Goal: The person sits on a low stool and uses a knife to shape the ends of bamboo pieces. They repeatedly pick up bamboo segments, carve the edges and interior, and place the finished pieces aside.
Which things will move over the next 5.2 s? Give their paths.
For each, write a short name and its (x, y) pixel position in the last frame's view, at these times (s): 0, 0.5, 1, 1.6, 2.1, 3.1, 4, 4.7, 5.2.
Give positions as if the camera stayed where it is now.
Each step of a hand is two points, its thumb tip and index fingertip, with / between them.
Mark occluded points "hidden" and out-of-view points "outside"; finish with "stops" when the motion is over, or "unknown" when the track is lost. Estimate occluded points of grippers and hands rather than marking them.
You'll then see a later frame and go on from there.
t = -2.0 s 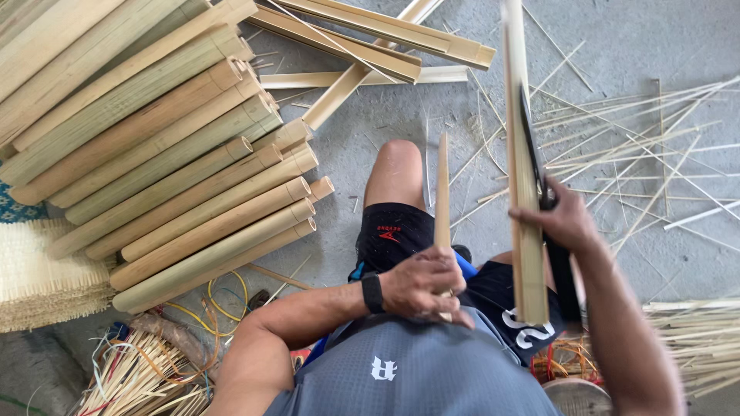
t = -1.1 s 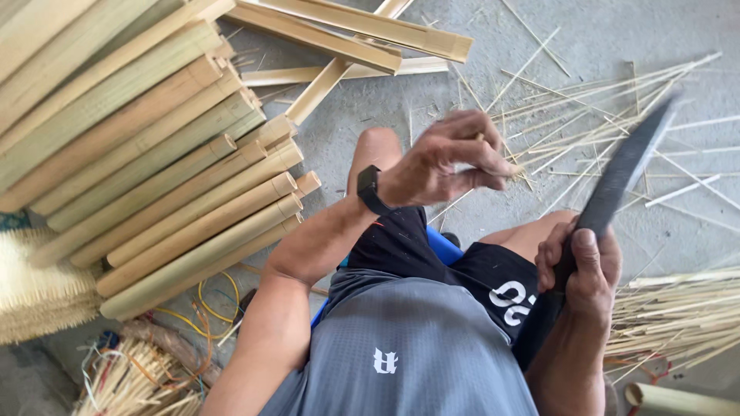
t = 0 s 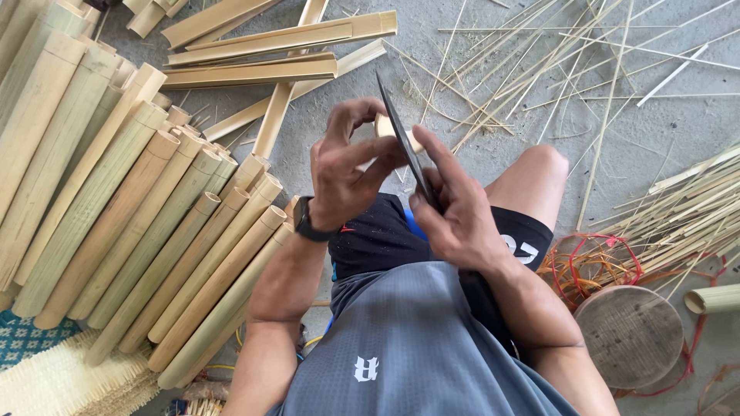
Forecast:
long dark knife: (428, 191) (426, 181) (427, 179) (423, 193) (424, 177) (425, 174) (424, 191) (428, 169) (428, 185)
pale curved bamboo slat: (394, 131) (396, 128) (393, 140) (408, 144) (393, 135) (411, 135) (422, 140) (427, 129) (425, 132)
left hand: (409, 160)/(405, 143) (405, 155)/(402, 143) (407, 156)/(403, 141) (410, 169)/(412, 149) (399, 148)/(396, 134) (407, 160)/(406, 147) (414, 160)/(420, 144) (409, 153)/(412, 147) (409, 152)/(408, 143)
right hand: (417, 202)/(421, 127) (420, 196)/(417, 120) (425, 196)/(433, 122) (416, 209)/(425, 127) (423, 189)/(434, 117) (415, 196)/(437, 95) (422, 202)/(455, 120) (418, 185)/(444, 103) (425, 195)/(451, 114)

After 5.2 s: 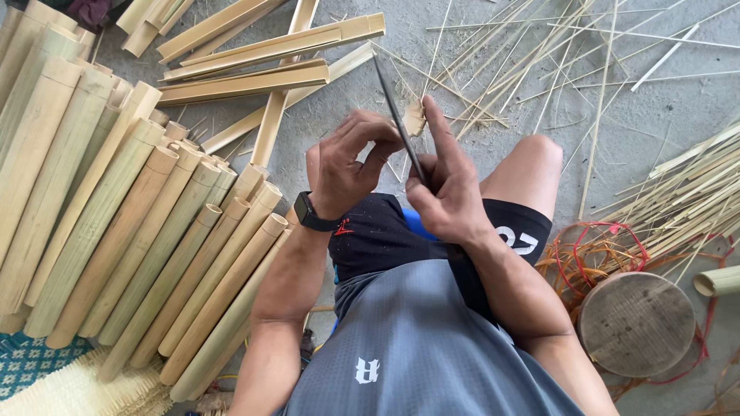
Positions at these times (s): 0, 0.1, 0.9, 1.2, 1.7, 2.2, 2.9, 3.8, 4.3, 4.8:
long dark knife: (420, 173) (415, 173) (420, 174) (424, 168) (422, 169) (412, 172) (416, 160) (410, 165) (426, 186) (433, 213)
left hand: (397, 141)/(395, 131) (397, 141)/(398, 132) (397, 141)/(400, 132) (398, 151)/(399, 144) (398, 143)/(395, 130) (394, 142)/(397, 125) (393, 138)/(388, 129) (399, 140)/(395, 125) (392, 137)/(386, 113) (391, 138)/(387, 129)
right hand: (418, 184)/(437, 102) (414, 183)/(438, 98) (412, 191)/(432, 100) (417, 187)/(436, 98) (424, 186)/(441, 101) (415, 186)/(439, 99) (417, 176)/(427, 99) (408, 182)/(424, 93) (399, 156)/(399, 134) (380, 136)/(385, 123)

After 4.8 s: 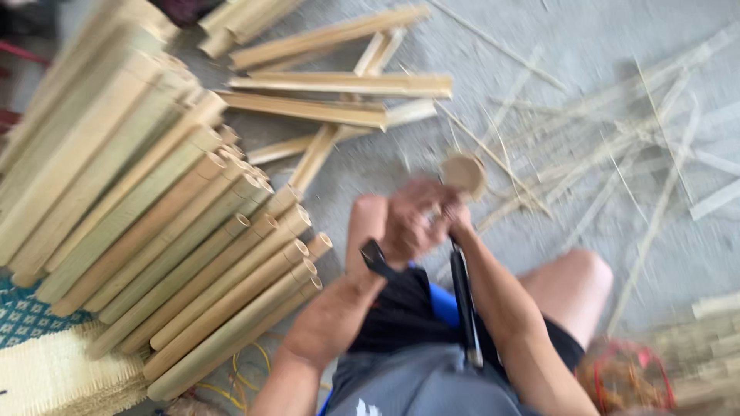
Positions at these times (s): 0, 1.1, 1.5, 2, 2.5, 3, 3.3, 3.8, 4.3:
long dark knife: (458, 266) (446, 228) (489, 244) (488, 253) (487, 261) (487, 238) (491, 266) (485, 266) (469, 242)
pale curved bamboo slat: (462, 177) (438, 133) (481, 276) (466, 299) (481, 261) (471, 220) (384, 103) (352, 91) (352, 91)
tan hollow bamboo tube: (227, 310) (227, 310) (227, 310) (227, 310) (227, 310) (227, 310) (227, 310) (227, 310) (207, 287)
left hand: (453, 194)/(452, 186) (441, 158)/(435, 157) (461, 284)/(467, 285) (556, 268)/(623, 240) (489, 398)/(522, 372) (492, 321)/(526, 321) (430, 155)/(433, 109) (322, 265)/(315, 252) (307, 256)/(299, 235)
right hand: (427, 180)/(434, 169) (433, 218)/(430, 230) (488, 237)/(469, 241) (479, 258)/(464, 254) (475, 244)/(465, 242) (496, 231)/(465, 240) (494, 248)/(476, 256) (489, 260)/(472, 269) (471, 240)/(467, 252)

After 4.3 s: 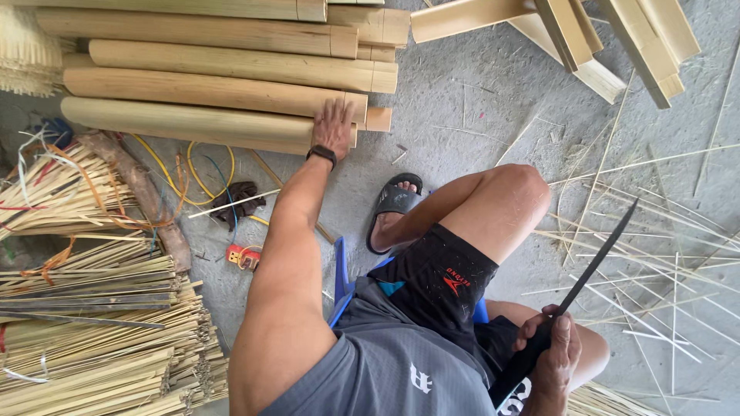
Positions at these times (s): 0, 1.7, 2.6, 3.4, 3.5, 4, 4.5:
long dark knife: (561, 310) outside outside (578, 377) (568, 365) outside outside
tan hollow bamboo tube: (216, 95) hidden outside outside outside outside outside
right hand: (570, 316)/(544, 309) outside/(613, 411) outside (622, 345)/(706, 316) (612, 332)/(697, 314) outside outside

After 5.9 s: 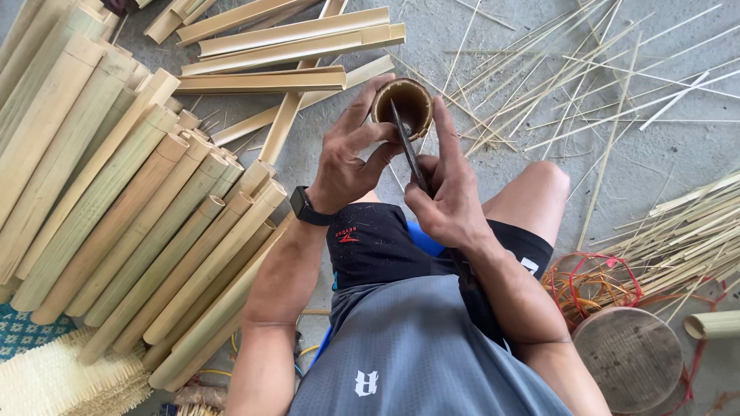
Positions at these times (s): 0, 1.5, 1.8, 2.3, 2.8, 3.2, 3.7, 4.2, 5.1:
long dark knife: (424, 191) (424, 189) (438, 217) (437, 184) (441, 210) (429, 203) (423, 185) (428, 203) (445, 214)
tan hollow bamboo tube: (402, 112) (408, 116) (410, 139) (406, 104) (410, 125) (395, 102) (405, 115) (407, 110) (416, 135)
left hand: (403, 151)/(399, 133) (412, 153)/(411, 134) (421, 175)/(410, 160) (408, 144)/(397, 129) (414, 153)/(408, 146) (402, 141)/(397, 130) (409, 152)/(407, 130) (408, 145)/(402, 131) (423, 173)/(415, 158)
right hand: (420, 191)/(449, 104) (424, 192)/(451, 103) (426, 211)/(453, 112) (428, 190)/(450, 108) (426, 202)/(452, 92) (413, 176)/(422, 117) (421, 191)/(450, 105) (406, 164)/(412, 114) (429, 204)/(459, 97)

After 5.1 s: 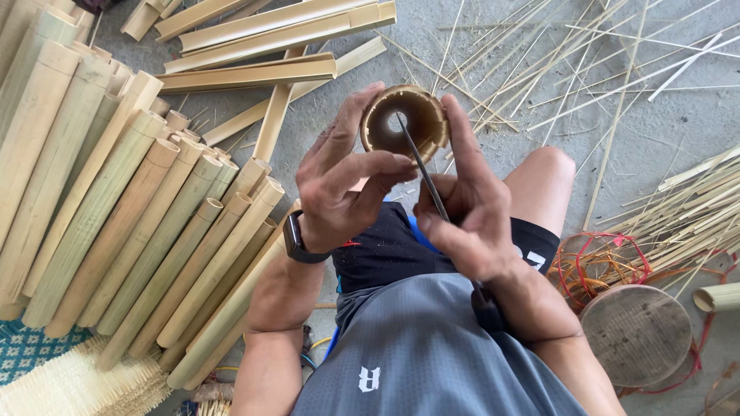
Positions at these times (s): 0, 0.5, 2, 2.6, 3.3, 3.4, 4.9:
long dark knife: (439, 208) (431, 174) (430, 199) (415, 174) (426, 197) stops
tan hollow bamboo tube: (404, 126) (390, 97) (396, 97) (394, 103) (396, 108) (391, 100) (383, 104)
left hand: (414, 166)/(404, 151) (396, 138)/(390, 124) (394, 137)/(388, 126) (400, 144)/(395, 122) (397, 144)/(390, 131) (392, 144)/(387, 133) (389, 149)/(383, 135)
right hand: (422, 199)/(448, 81) (420, 186)/(434, 100) (400, 147)/(404, 115) (416, 186)/(441, 91) (398, 155)/(400, 120) (404, 160)/(408, 119) (402, 167)/(403, 115)

